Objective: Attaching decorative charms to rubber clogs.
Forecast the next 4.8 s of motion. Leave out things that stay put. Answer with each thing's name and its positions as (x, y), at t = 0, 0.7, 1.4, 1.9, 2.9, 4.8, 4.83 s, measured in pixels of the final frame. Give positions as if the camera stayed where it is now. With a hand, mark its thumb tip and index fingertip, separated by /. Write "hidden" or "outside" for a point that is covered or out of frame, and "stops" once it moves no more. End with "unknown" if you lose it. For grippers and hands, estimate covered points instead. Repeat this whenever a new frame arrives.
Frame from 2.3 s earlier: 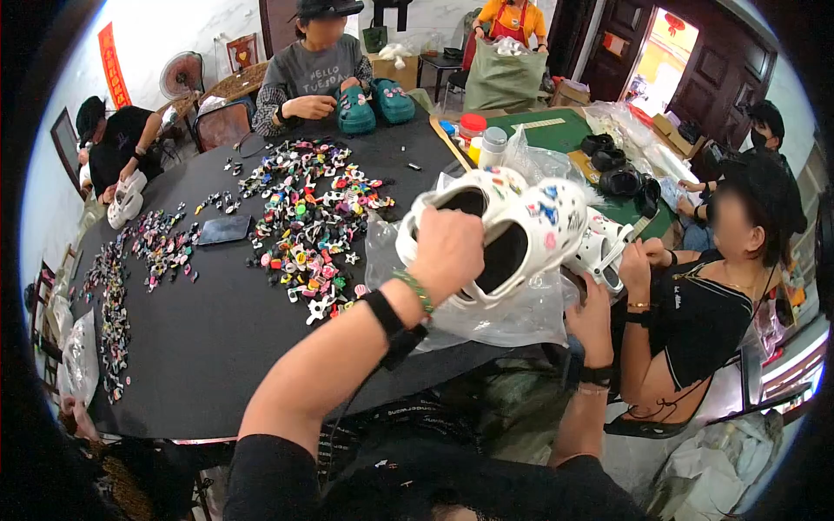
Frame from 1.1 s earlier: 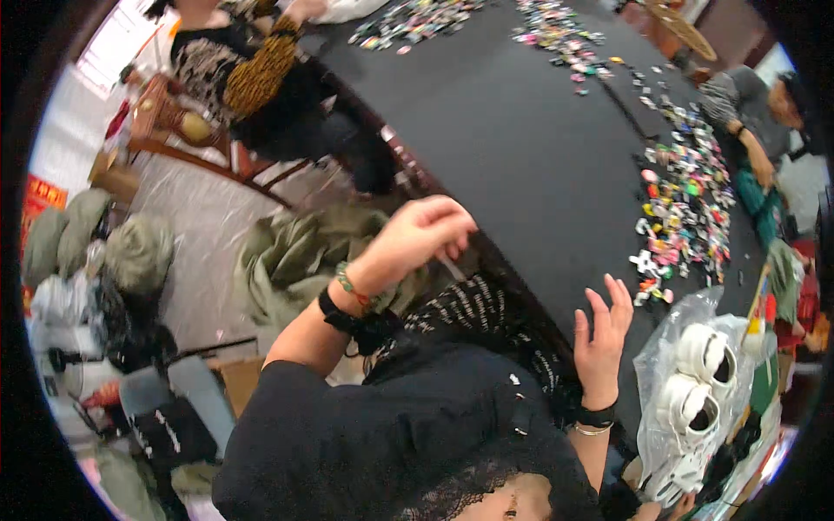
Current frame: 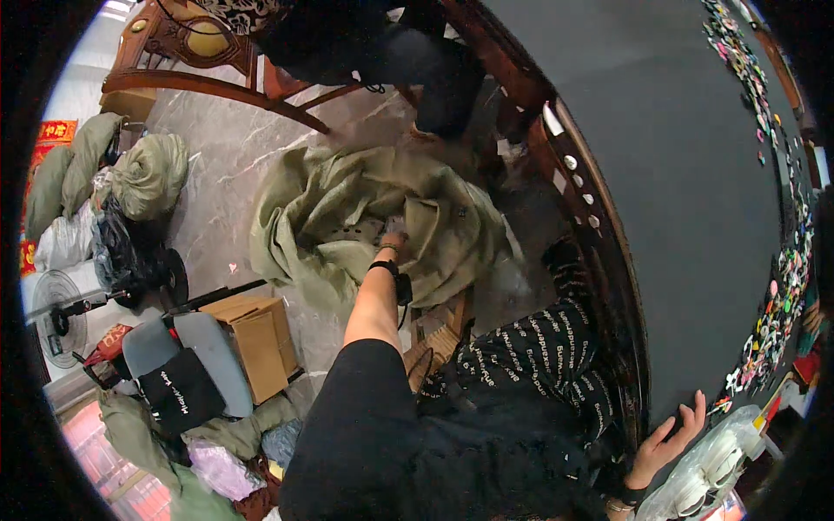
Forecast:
white clog with strawberry charm: hidden hidden hidden (392, 218) (769, 284) (734, 247) (734, 247)
white clog with pink starfish charm: hidden hidden hidden (412, 235) (759, 340) (758, 296) (758, 292)
clear plastic shoe bag: hidden hidden hidden (401, 227) (764, 338) (729, 293) (729, 290)
large green woven sack: (378, 224) (386, 221) (358, 294) stops
left hand: (402, 245)/(403, 241) (473, 271)/(480, 261) (431, 233)/(420, 232) (397, 217)/(391, 221) (707, 383)/(705, 380) (620, 317)/(645, 282) (622, 309)/(640, 269)
right hand: (675, 418)/(684, 406) (677, 427)/(686, 417) (679, 436)/(689, 425) (674, 415)/(683, 402) (656, 397)/(676, 389) (692, 349)/(735, 331) (693, 342)/(738, 324)

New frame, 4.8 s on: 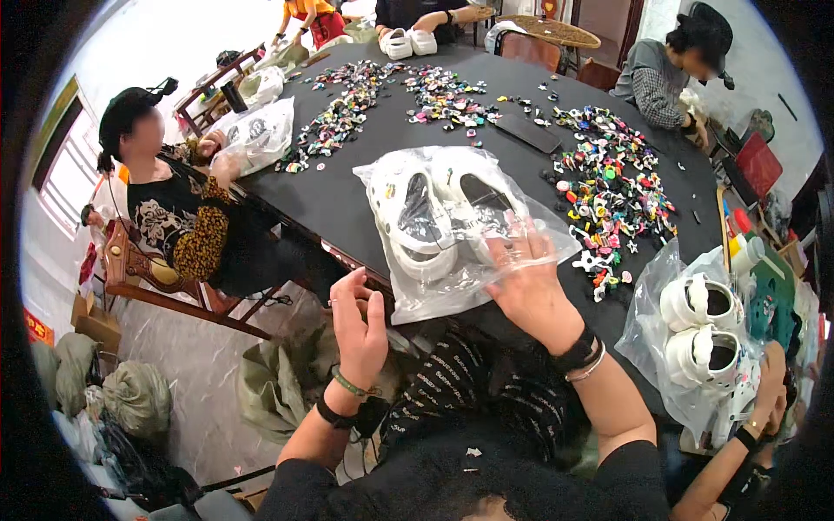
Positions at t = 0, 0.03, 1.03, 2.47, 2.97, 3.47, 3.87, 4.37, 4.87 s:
white clog with strawberry charm: (412, 215) (412, 215) (427, 273) (576, 345) (618, 189) (437, 235) (447, 218) (450, 228) (458, 194)
white clog with pink starfish charm: (485, 208) (483, 207) (487, 245) (635, 363) (666, 298) (529, 250) (518, 247) (514, 262) (485, 258)
clear plastic shoe bag: (456, 232) (456, 231) (458, 277) (387, 246) (421, 251) (424, 262) (443, 247) stops
left hand: (375, 298)/(364, 272) (376, 294)/(367, 271) (345, 264)/(392, 268) (318, 205)/(322, 205) (319, 236)/(299, 213) (360, 249)/(340, 217) (455, 328)/(407, 246) (472, 326)/(433, 285) (417, 269)/(405, 245)
right hand: (491, 283)/(490, 240) (488, 279)/(486, 236) (489, 328)/(485, 296) (632, 433)/(641, 411) (644, 312)/(661, 288) (474, 300)/(482, 281) (437, 291)/(450, 254) (521, 356)/(545, 272) (445, 337)/(476, 279)

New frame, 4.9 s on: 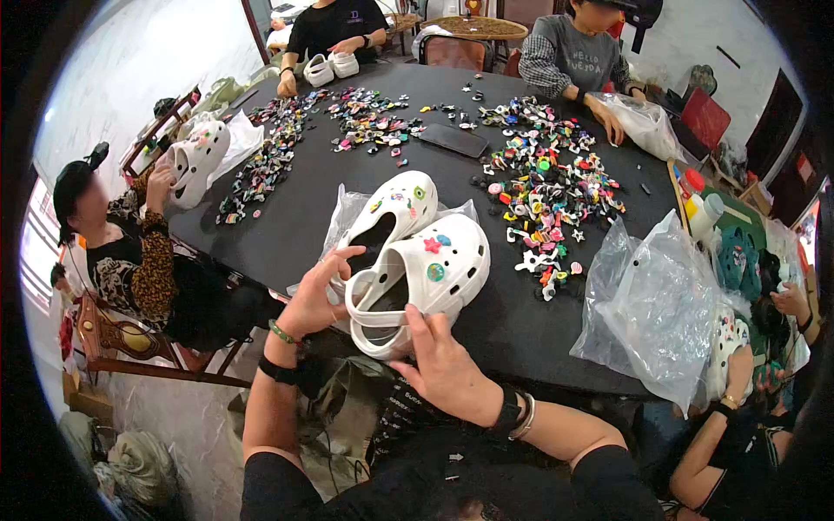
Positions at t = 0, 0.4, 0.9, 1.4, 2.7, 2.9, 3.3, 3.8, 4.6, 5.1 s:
white clog with strawberry charm: (386, 221) (384, 215) (398, 206) (395, 207) (395, 208) (398, 207) (459, 216) (473, 235) (464, 233) (476, 234)
white clog with pink starfish charm: (420, 283) (414, 283) (423, 283) (409, 282) (420, 283) (417, 280) (442, 295) (446, 301) (441, 299) (462, 300)
clear plastic shoe bag: (354, 234) (354, 234) (354, 234) (354, 234) (390, 276) (388, 274) (411, 256) (421, 238) (416, 208) (416, 208)
bunch of clear plastic bags: (654, 306) (654, 306) (654, 306) (679, 306) (784, 274) (789, 261) (751, 257) (746, 257) hidden hidden
left hand: (360, 302)/(342, 282) (319, 289)/(343, 271) (358, 263)/(350, 220) (362, 270)/(363, 229) (383, 249)/(385, 233) (385, 248)/(391, 238) (407, 255)/(435, 249) (410, 261)/(425, 257) (403, 261)/(431, 240) (425, 244)/(424, 242)
right hand: (397, 365)/(414, 305) (405, 370)/(399, 308) (475, 296)/(474, 266) (640, 333)/(643, 314) (792, 308)/(797, 305) (789, 303)/(795, 301) (778, 286)/(785, 280) (636, 265)/(633, 253) (495, 306)/(516, 296) (502, 232)/(519, 222)

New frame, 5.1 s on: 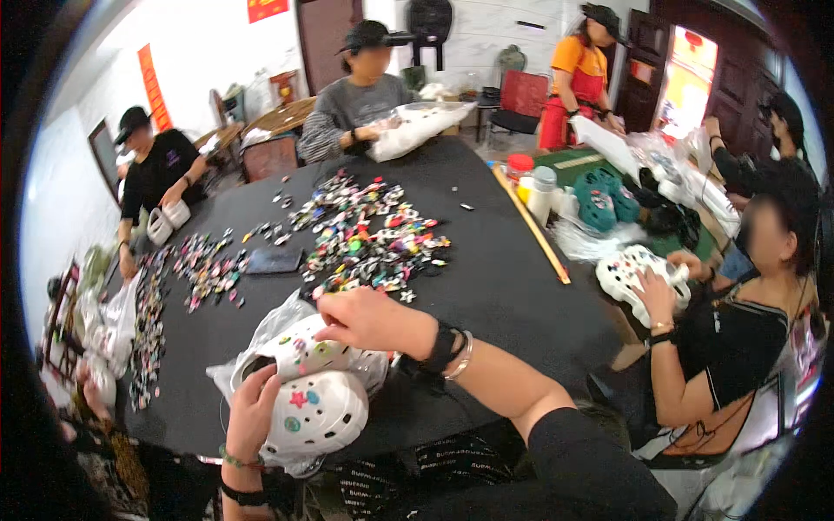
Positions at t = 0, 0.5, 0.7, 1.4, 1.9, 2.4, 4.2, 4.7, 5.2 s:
white clog with strawberry charm: (306, 349) (301, 342) (303, 343) (305, 341) (306, 344) (305, 342) (311, 334) (312, 336) (306, 332)
green one-eyed charm: (322, 348) (324, 344) (324, 343) (325, 342) (325, 342) (323, 344) (327, 329) stops
left hand: (273, 376)/(276, 372) (288, 354)/(284, 370) (290, 345)/(290, 358) (299, 334)/(300, 350) (296, 336)/(298, 347) (296, 338)/(305, 331) (282, 309)/(308, 314) (292, 315)/(314, 318) (303, 339)/(310, 335)
right hand: (321, 340)/(335, 322) (331, 352)/(329, 336) (332, 350)/(331, 334) (329, 348)/(332, 334) (327, 348)/(329, 334) (327, 348)/(328, 332) (333, 331)/(331, 301) (332, 329)/(327, 301) (331, 342)/(326, 317)

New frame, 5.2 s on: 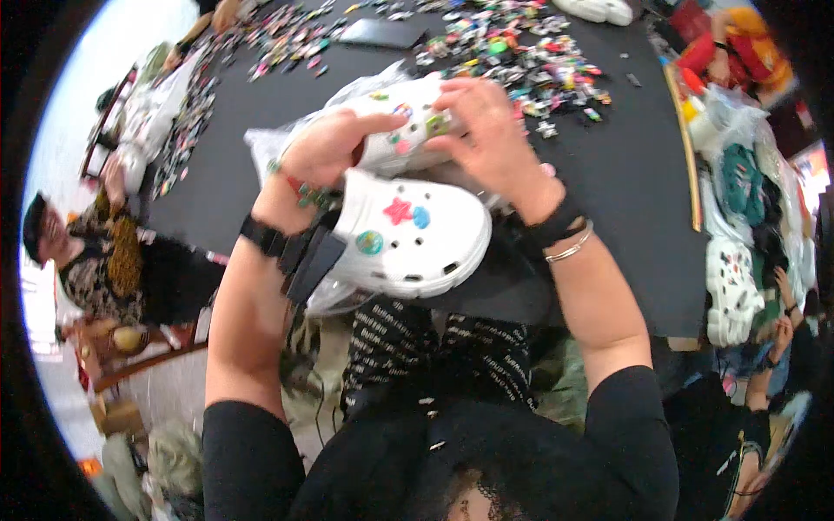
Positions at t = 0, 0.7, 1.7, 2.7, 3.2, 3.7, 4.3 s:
white clog with strawberry charm: (401, 120) (393, 128) (379, 120) (372, 111) (419, 126) (414, 125) (409, 124)
left hand: (393, 127)/(404, 127) (385, 121)/(401, 111) (392, 128)/(408, 124) (381, 153)/(390, 134) (398, 93)/(420, 102) (386, 80)/(419, 96) (372, 77)/(404, 106)
right hand: (432, 143)/(440, 108) (421, 144)/(431, 114) (432, 138)/(437, 137) (401, 141)/(416, 137) (486, 165)/(500, 153) (495, 145)/(521, 132) (434, 263)/(445, 183)

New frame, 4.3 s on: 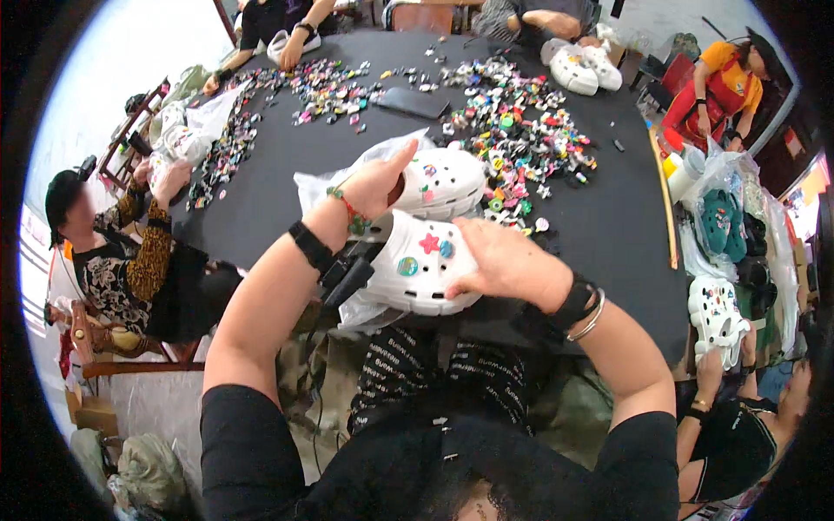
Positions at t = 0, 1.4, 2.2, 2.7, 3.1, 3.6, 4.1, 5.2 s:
white clog with strawberry charm: (434, 182) (392, 192) stops
white clog with pink starfish charm: (424, 266) (405, 271) (407, 273) (410, 272) (410, 274) (410, 277) (412, 276) (418, 272)
small blue charm: (446, 249) (446, 249) (446, 249) (447, 260) hidden hidden hidden (553, 252)
left hand: (410, 140)/(432, 167) (397, 244)/(387, 254) (433, 249)/(438, 246) (429, 248)/(434, 237) (433, 236)/(440, 244) (426, 235)/(437, 234) (424, 232)/(437, 236) (416, 242)/(414, 248)
right hand: (450, 293)/(462, 230) (450, 301)/(459, 225) (453, 301)/(461, 225) (452, 273)/(464, 234) (451, 264)/(454, 245) (450, 264)/(451, 248) (454, 265)/(451, 256) (551, 257)/(571, 259)

